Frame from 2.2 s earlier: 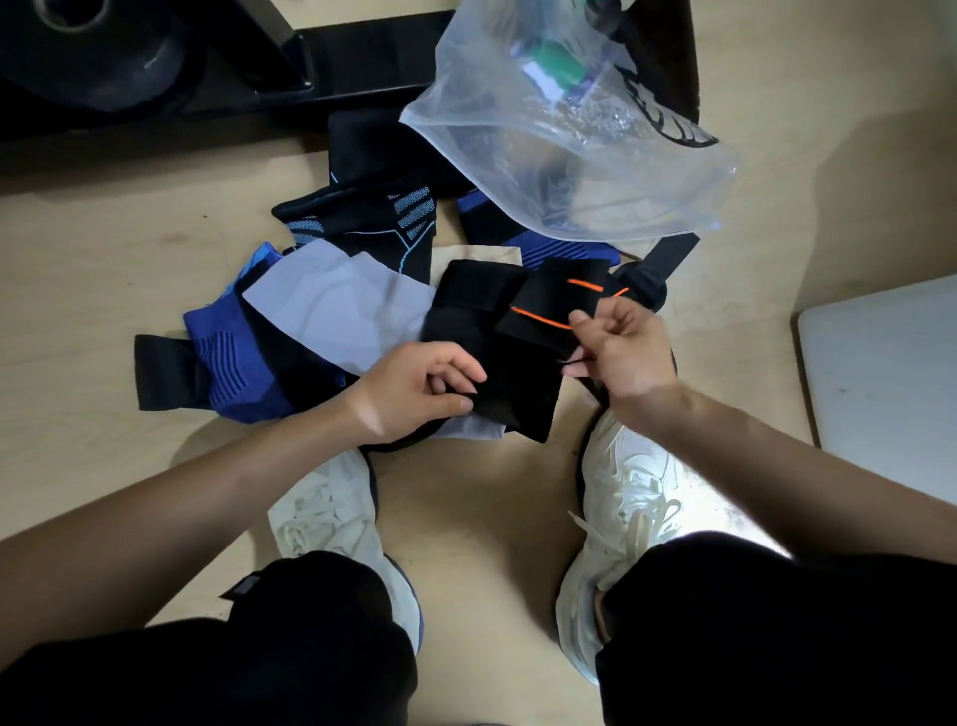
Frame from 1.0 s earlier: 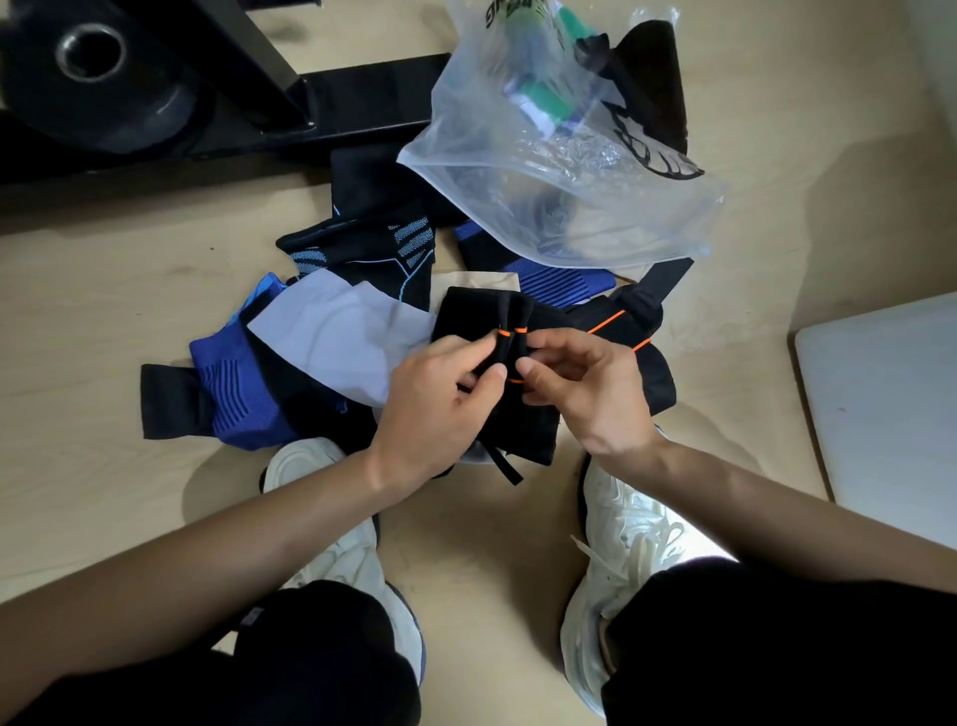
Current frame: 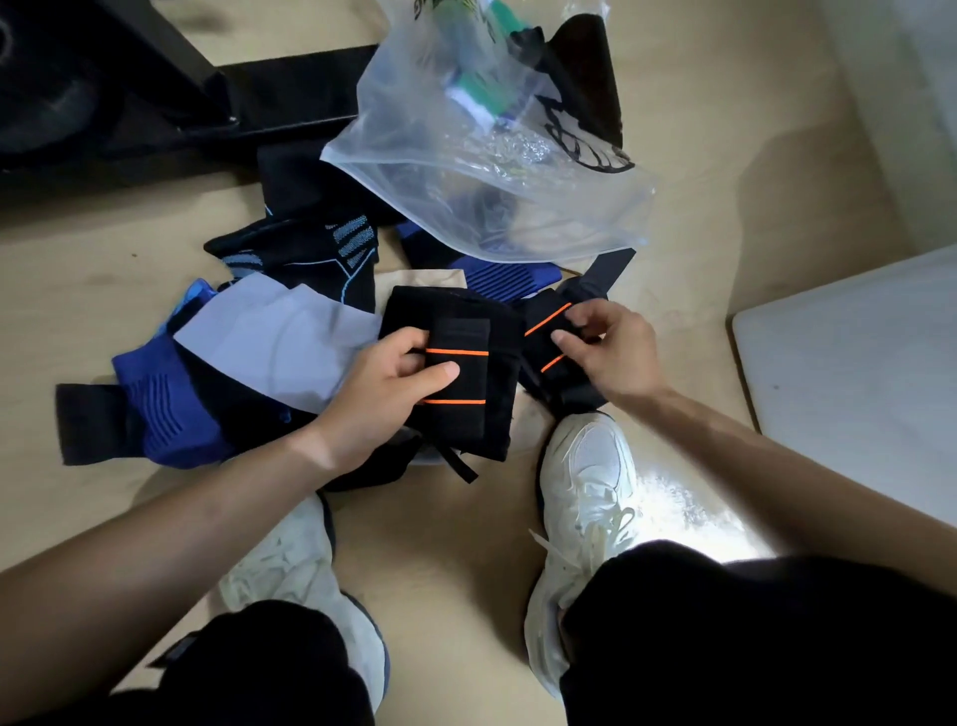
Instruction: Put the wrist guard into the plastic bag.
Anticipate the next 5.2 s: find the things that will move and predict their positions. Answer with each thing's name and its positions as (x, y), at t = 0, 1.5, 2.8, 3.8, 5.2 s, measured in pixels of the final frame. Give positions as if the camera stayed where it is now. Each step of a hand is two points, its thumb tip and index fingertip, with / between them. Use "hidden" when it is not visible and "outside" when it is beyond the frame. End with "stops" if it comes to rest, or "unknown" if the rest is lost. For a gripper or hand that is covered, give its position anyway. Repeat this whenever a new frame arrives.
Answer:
black wrist guard with orange stripes: (458, 377) (436, 357) (429, 358) (433, 348) (456, 365)
black wrist guard with orange stripes: (553, 338) (574, 338) (589, 333) (475, 360) (486, 374)
left hand: (449, 367)/(457, 349) (434, 345)/(436, 322) (393, 322)/(407, 311) (451, 356)/(467, 335) (439, 335)/(427, 326)
right hand: (555, 336)/(565, 321) (594, 327)/(582, 301) (580, 318)/(591, 282) (480, 356)/(484, 350) (501, 369)/(490, 365)

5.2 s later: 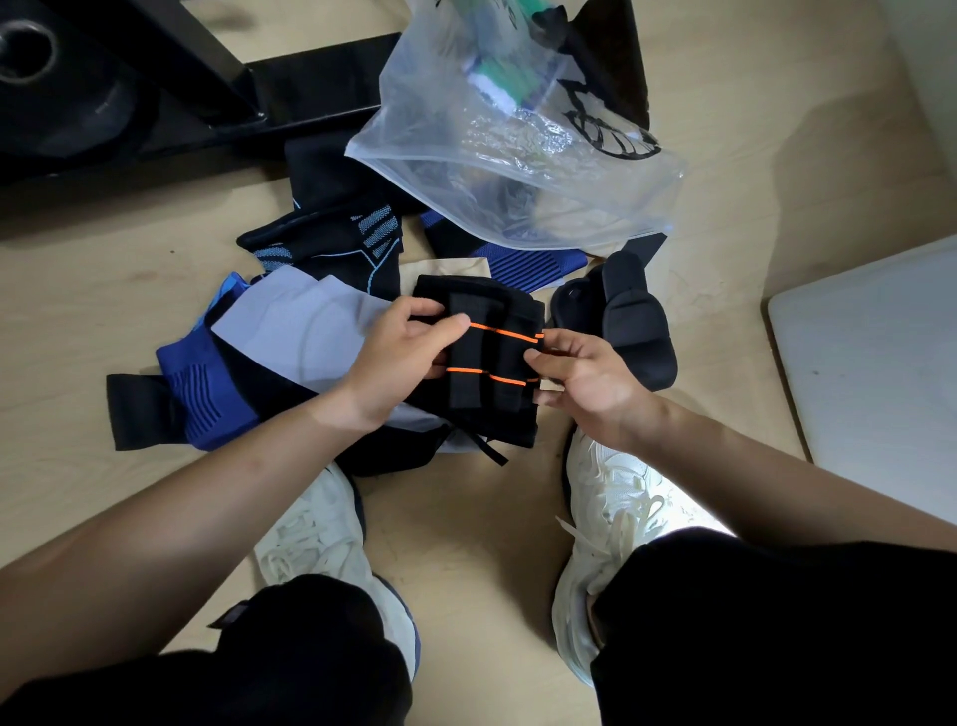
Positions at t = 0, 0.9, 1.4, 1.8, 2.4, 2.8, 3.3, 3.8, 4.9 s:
black wrist guard with orange stripes: (481, 352) (487, 346) (482, 356) (473, 344) (481, 338) (518, 258) (519, 22) (515, 42) (532, 84)
black wrist guard with orange stripes: (513, 358) (513, 349) (503, 363) (497, 353) (500, 338) (535, 263) (533, 41) hidden hidden
clear plastic bag: (516, 142) (516, 142) (516, 142) (516, 142) (516, 142) (516, 142) (573, 12) outside (526, 162)
left hand: (464, 322)/(452, 314) (478, 338)/(480, 319) (494, 351)/(471, 301) (482, 338)/(465, 302) (463, 287)/(460, 260) (433, 198)/(437, 176) (442, 40)/outside outside (411, 250)/(439, 179)
right hand: (527, 356)/(516, 352) (520, 343)/(512, 333) (508, 358)/(489, 336) (482, 385)/(471, 317) (507, 372)/(485, 323) (547, 299)/(513, 258) (546, 64)/(508, 25) (514, 106)/(495, 87) (503, 344)/(498, 318)

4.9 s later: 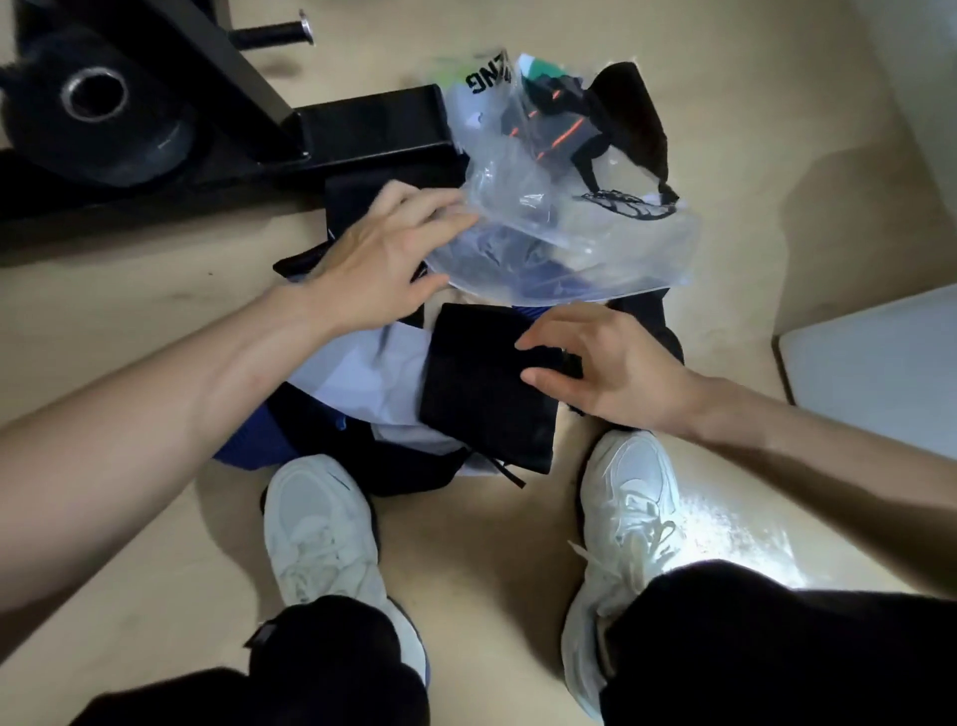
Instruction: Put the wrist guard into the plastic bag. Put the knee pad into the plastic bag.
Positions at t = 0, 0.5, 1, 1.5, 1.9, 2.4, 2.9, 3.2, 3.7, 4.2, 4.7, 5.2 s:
black knee pad with green trim: (490, 383) (490, 383) (491, 402) (523, 424) (542, 408) (549, 408) (545, 404) (537, 406) (532, 375) (492, 378) (481, 394) (504, 392)
left hand: (440, 280)/(470, 216) (451, 423)/(426, 375) (469, 409)/(460, 396) (474, 457)/(457, 426) (466, 416)/(471, 372) (452, 436)/(456, 433) (444, 412)/(459, 357) (480, 399)/(474, 372) (475, 335)/(465, 319) (392, 296)/(395, 301) (388, 385)/(376, 357) (470, 381)/(469, 344)
right hand: (527, 371)/(521, 346) (528, 454)/(523, 405) (531, 394)/(532, 345) (545, 388)/(565, 377) (569, 363)/(580, 351) (581, 359)/(589, 353) (585, 376)/(587, 360) (599, 404)/(593, 357) (625, 335)/(631, 316) (610, 359)/(614, 335) (556, 407)/(604, 332) (555, 398)/(560, 333)

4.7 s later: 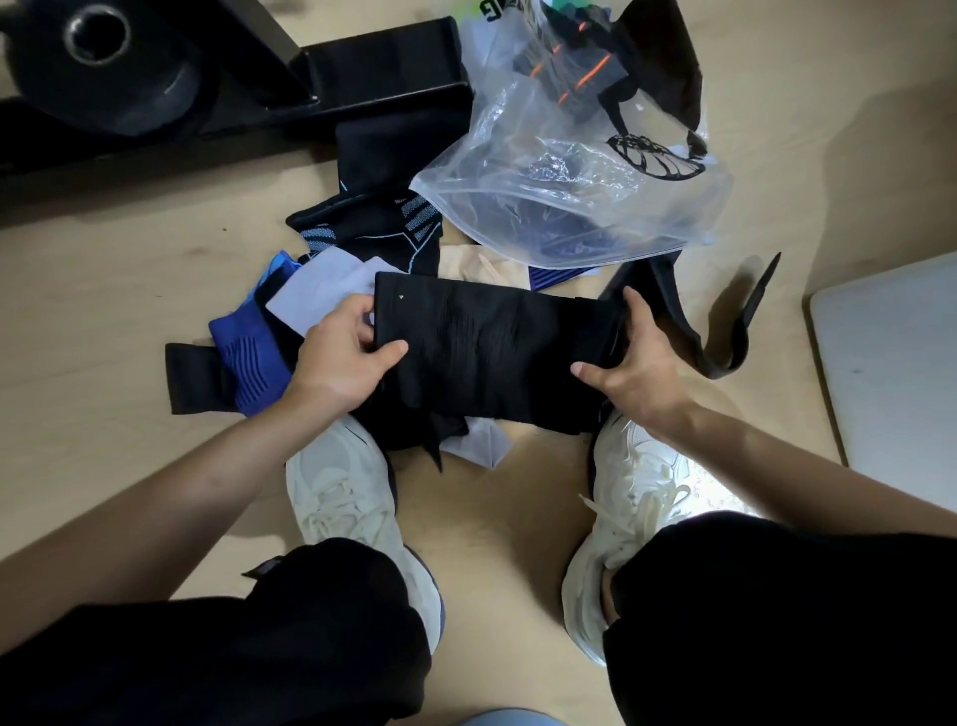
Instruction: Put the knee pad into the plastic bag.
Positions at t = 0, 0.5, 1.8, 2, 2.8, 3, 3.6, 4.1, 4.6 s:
clear plastic bag: (571, 150) (571, 150) (571, 150) (571, 150) (571, 150) (571, 150) (571, 150) (611, 125) (651, 12)
black knee pad with green trim: (496, 352) (520, 348) (532, 338) (539, 341) (547, 360) (547, 362) (580, 335) (604, 255) (596, 11)
left hand: (403, 341)/(391, 313) (485, 336)/(484, 299) (506, 348)/(473, 263) (515, 377)/(520, 294) (530, 389)/(548, 320) (542, 389)/(540, 291) (507, 290)/(518, 235) (511, 150)/(565, 10) (548, 9)/outside
right hand: (572, 366)/(625, 289) (571, 356)/(578, 289) (574, 376)/(580, 291) (567, 380)/(578, 289) (553, 379)/(552, 302) (566, 376)/(567, 286) (583, 375)/(572, 287) (605, 289)/(601, 190) (601, 42)/outside

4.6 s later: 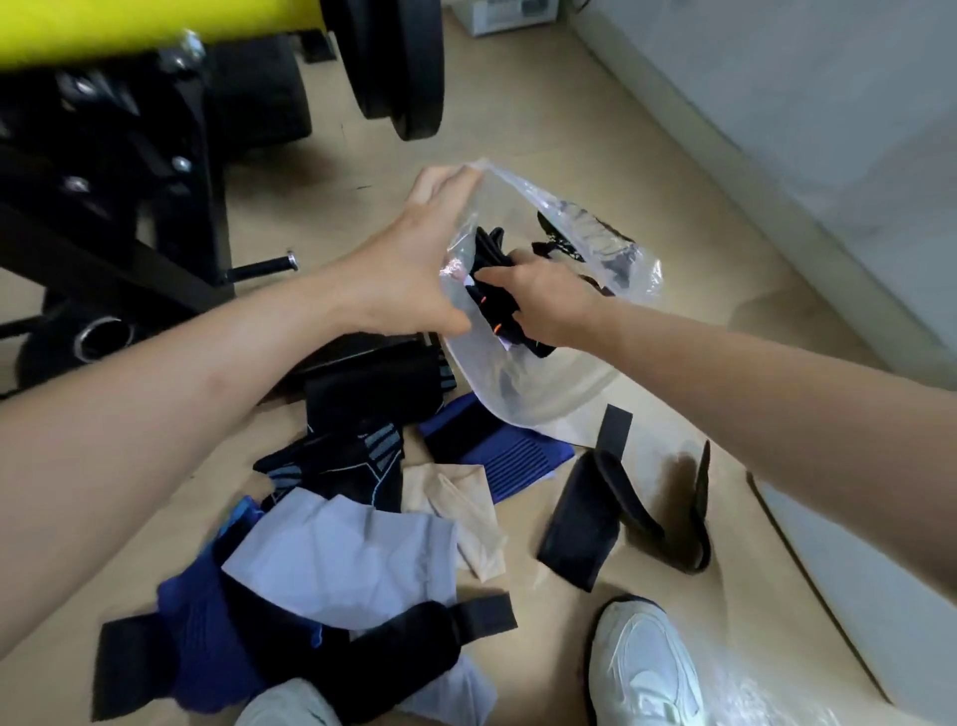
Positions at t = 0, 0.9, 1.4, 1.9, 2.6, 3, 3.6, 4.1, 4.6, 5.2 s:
clear plastic bag: (546, 292) (521, 320) stops
black wrist strap with thumb hole: (396, 654) (396, 654) (419, 640) (450, 565) (477, 526) (487, 527) (471, 529) (462, 557) (481, 605) (474, 611)
left hand: (463, 317)/(483, 166) (406, 422)/(405, 365) (418, 682)/(419, 606) (431, 601)/(427, 578) (359, 562)/(378, 486) (395, 585)/(438, 538) (393, 560)/(401, 503) (359, 587)/(371, 570) (422, 602)/(432, 571) (445, 553)/(443, 552)
right hand: (514, 310)/(483, 278) (521, 456)/(504, 443) (487, 613)/(479, 588) (520, 518)/(530, 527) (557, 515)/(554, 510) (565, 517)/(560, 514) (556, 541)/(548, 537) (552, 521)/(546, 514) (544, 556)/(524, 505) (520, 633)/(473, 573)

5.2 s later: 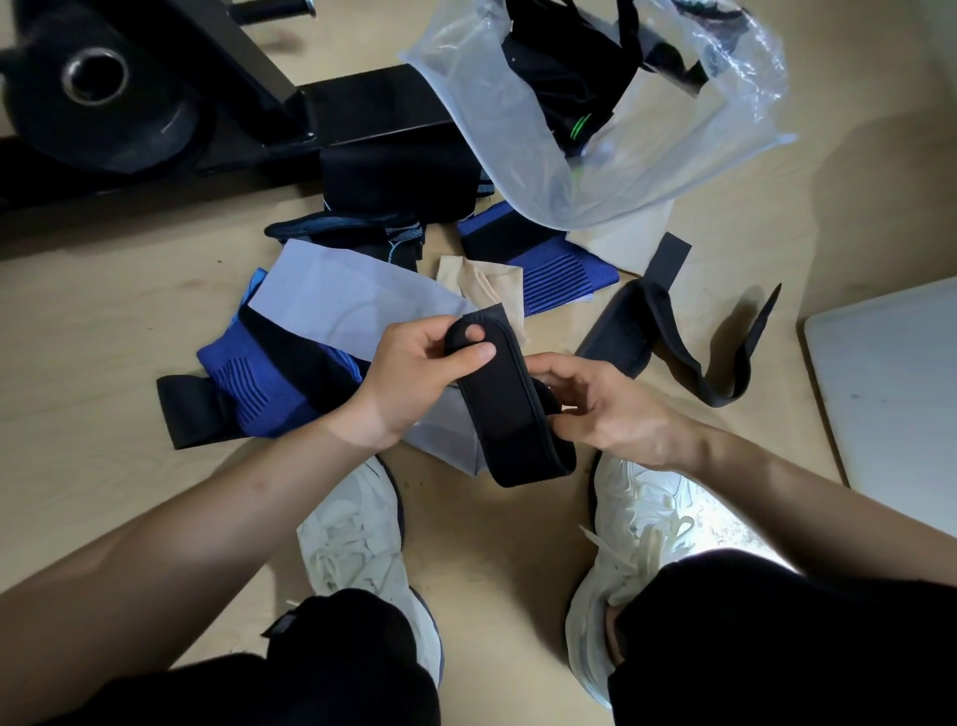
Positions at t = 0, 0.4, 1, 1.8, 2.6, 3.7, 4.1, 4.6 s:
clear plastic bag: (598, 99) (598, 99) (598, 99) (598, 99) (598, 99) (639, 29) (630, 14) (621, 49)
black wrist strap with thumb hole: (508, 401) (506, 398) (501, 389) (527, 381) (532, 359) (545, 42) (554, 73) (574, 55)
left hand: (482, 351)/(479, 352) (478, 342)/(465, 357) (446, 334)/(435, 318) (536, 428)/(532, 399) (517, 331)/(531, 313) outside (496, 15)/outside (524, 215)/(530, 169)
right hand: (547, 427)/(509, 372) (529, 411)/(510, 386) (547, 421)/(514, 386) (546, 395)/(526, 363) (550, 386)/(533, 316) (561, 102)/(563, 18) (555, 104)/(562, 53) (611, 266)/(615, 265)

